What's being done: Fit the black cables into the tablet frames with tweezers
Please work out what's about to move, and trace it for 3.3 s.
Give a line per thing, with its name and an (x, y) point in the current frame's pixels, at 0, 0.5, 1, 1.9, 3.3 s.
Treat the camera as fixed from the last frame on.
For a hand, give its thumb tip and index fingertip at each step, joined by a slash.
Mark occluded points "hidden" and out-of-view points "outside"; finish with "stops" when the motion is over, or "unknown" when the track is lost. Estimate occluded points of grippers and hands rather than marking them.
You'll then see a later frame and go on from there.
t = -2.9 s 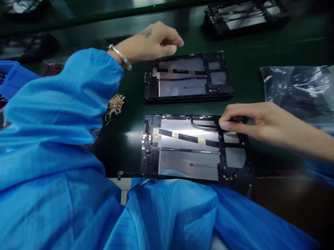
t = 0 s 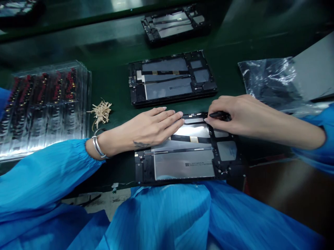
black tablet frame with silver panel: (188, 149) (188, 149) (184, 150) hidden (188, 120)
black tweezers: (221, 116) (220, 118) (218, 192) hidden hidden
left hand: (170, 129)/(183, 123) (184, 126)/(194, 121) (192, 111)/(184, 117) unknown
right hand: (205, 120)/(211, 123) (209, 118)/(212, 121) (193, 213)/(167, 162) unknown

